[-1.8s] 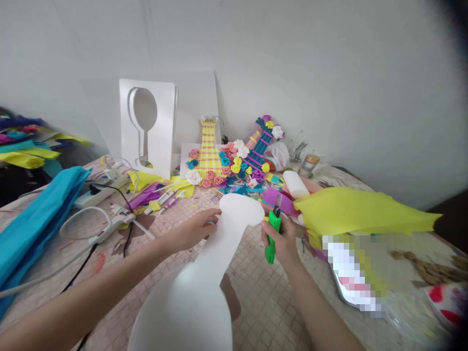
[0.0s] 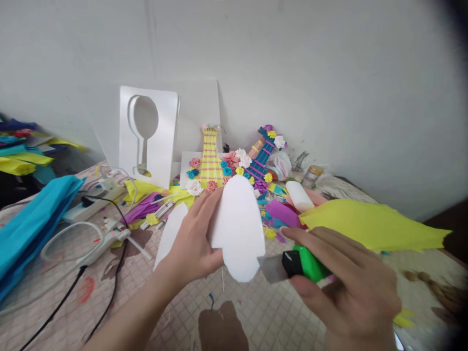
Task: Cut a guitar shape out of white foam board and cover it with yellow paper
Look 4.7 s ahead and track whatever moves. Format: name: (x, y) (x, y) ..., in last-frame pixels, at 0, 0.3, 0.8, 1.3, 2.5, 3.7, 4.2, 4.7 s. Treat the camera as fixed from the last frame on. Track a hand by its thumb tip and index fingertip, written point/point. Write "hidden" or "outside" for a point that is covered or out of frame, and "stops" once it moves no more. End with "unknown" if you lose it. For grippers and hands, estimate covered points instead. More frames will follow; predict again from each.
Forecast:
white foam board guitar cutout: (221, 229) (219, 232) (218, 235) (221, 237) (221, 237) (221, 241) (220, 248) (220, 248)
green and black utility knife: (300, 263) (303, 271) (307, 263) (306, 269) (305, 272) (307, 272) (304, 269) (305, 268)
left hand: (236, 243)/(229, 189) (225, 243)/(222, 188) (222, 242)/(225, 192) (226, 245)/(228, 193) (225, 244)/(227, 192) (222, 248)/(230, 195) (232, 257)/(237, 200) (228, 255)/(235, 199)
right hand: (290, 275)/(285, 233) (290, 279)/(287, 231) (292, 269)/(290, 231) (290, 275)/(287, 234) (293, 275)/(290, 241) (299, 280)/(292, 238) (296, 279)/(288, 237) (297, 274)/(288, 236)

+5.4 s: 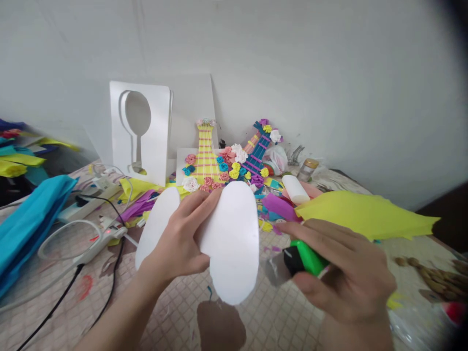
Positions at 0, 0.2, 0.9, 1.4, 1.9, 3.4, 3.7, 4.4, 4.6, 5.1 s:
white foam board guitar cutout: (211, 237) (211, 235) (211, 234) (211, 235) (210, 232) (222, 228) (222, 244) (182, 331) (178, 334) outside
green and black utility knife: (300, 259) (291, 259) (289, 256) (291, 251) (273, 273) (287, 253) (305, 227) (304, 246) (309, 247) (302, 250)
left hand: (219, 244)/(225, 189) (220, 240)/(226, 188) (221, 240)/(224, 188) (222, 242)/(228, 191) (226, 234)/(222, 188) (237, 243)/(233, 188) (239, 267)/(235, 200) (245, 278)/(234, 232) (241, 276)/(231, 229) (228, 286)/(229, 222)
right hand: (294, 264)/(283, 226) (284, 272)/(279, 235) (280, 270)/(275, 229) (281, 266)/(278, 227) (268, 288)/(261, 237) (280, 267)/(279, 217) (287, 228)/(284, 208) (284, 240)/(274, 237) (282, 239)/(277, 244) (279, 238)/(268, 236)

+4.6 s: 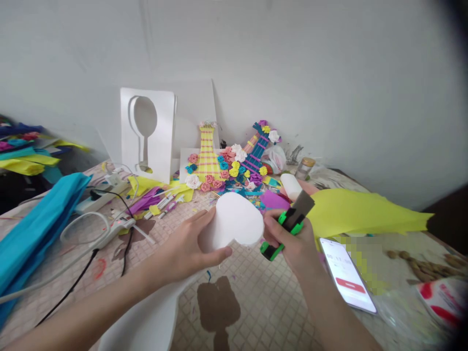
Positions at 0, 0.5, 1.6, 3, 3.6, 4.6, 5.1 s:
white foam board guitar cutout: (179, 288) (164, 297) (159, 289) (186, 295) (183, 292) (186, 296) (186, 295)
green and black utility knife: (287, 225) (282, 229) (258, 247) (256, 238) stops
left hand: (231, 250)/(225, 215) (220, 257)/(223, 206) (222, 233)/(212, 226) (227, 242)/(222, 252) (225, 239)/(216, 250) (228, 244)/(218, 254) (227, 242)/(218, 253)
right hand: (266, 219)/(262, 225) (263, 218)/(256, 219) (255, 231)/(254, 233) (246, 234)/(251, 245) (251, 233)/(254, 242) (249, 235)/(255, 244) (249, 235)/(256, 245)

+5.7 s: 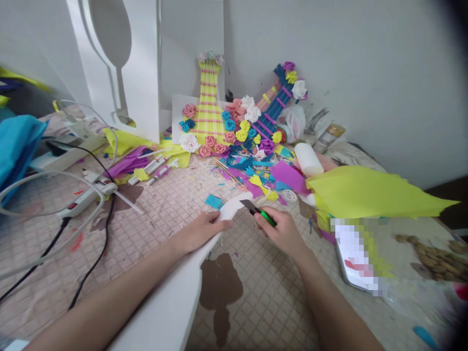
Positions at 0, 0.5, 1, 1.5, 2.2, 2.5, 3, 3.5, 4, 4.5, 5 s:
white foam board guitar cutout: (181, 281) (183, 281) (180, 281) (185, 281) (180, 282) (173, 283) (175, 283) (176, 283) (183, 280) (191, 280) (186, 277)
left hand: (233, 222)/(220, 231) (235, 226)/(223, 233) (233, 222)/(222, 231) (235, 226)/(223, 232) (234, 224)/(223, 233) (232, 221)/(220, 231) (232, 226)/(222, 235) (233, 225)/(226, 234) (234, 225)/(226, 227) (233, 221)/(219, 212) (227, 212)/(208, 199)
right hand: (256, 216)/(262, 226) (251, 219)/(256, 227) (257, 216)/(262, 225) (254, 219)/(261, 229) (257, 217)/(260, 223) (261, 217)/(264, 223) (256, 219)/(257, 223) (253, 220)/(256, 226) (251, 220)/(255, 229) (242, 213)/(244, 213) (248, 196)/(248, 202)

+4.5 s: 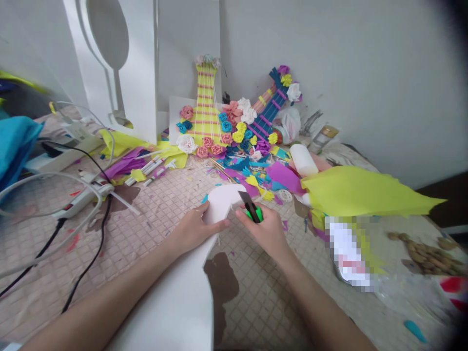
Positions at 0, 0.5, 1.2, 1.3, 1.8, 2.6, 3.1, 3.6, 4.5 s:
white foam board guitar cutout: (187, 279) (183, 275) (183, 271) (184, 271) (185, 269) (180, 276) (180, 275) (179, 274) (184, 278)
green and black utility knife: (254, 210) (258, 211) (246, 209) (256, 206) (258, 206) (259, 221) stops
left hand: (229, 220)/(215, 212) (222, 211)/(205, 199) (217, 209)/(190, 174) (217, 209)/(189, 174) (221, 211)/(204, 190) (225, 217)/(215, 213) (227, 218)/(215, 212) (226, 217)/(215, 212) (228, 221)/(214, 212)
right hand: (237, 212)/(240, 212) (243, 196)/(244, 201) (234, 187)/(236, 198) (239, 187)/(242, 195) (244, 188)/(253, 187) (246, 209)/(246, 220) (244, 210)/(247, 226) (249, 209)/(250, 220) (247, 210)/(251, 226)

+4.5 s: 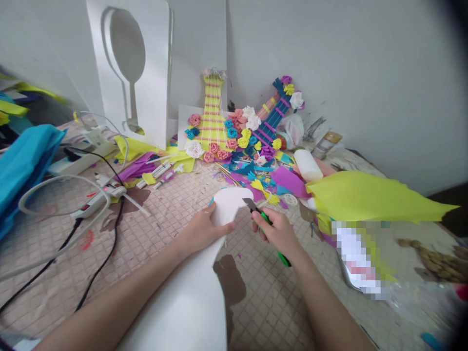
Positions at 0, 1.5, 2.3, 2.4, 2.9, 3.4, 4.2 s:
white foam board guitar cutout: (193, 278) (192, 278) (192, 281) (191, 279) (187, 277) (186, 279) (182, 274)
green and black utility knife: (265, 221) (258, 216) (253, 214) (256, 214) (260, 216) (256, 217) (251, 215)
right hand: (254, 212)/(257, 228) (248, 213)/(252, 227) (247, 213)/(248, 223) (248, 213)/(250, 224) (250, 214)/(251, 225) (248, 216)/(247, 220) (249, 218)/(244, 207)

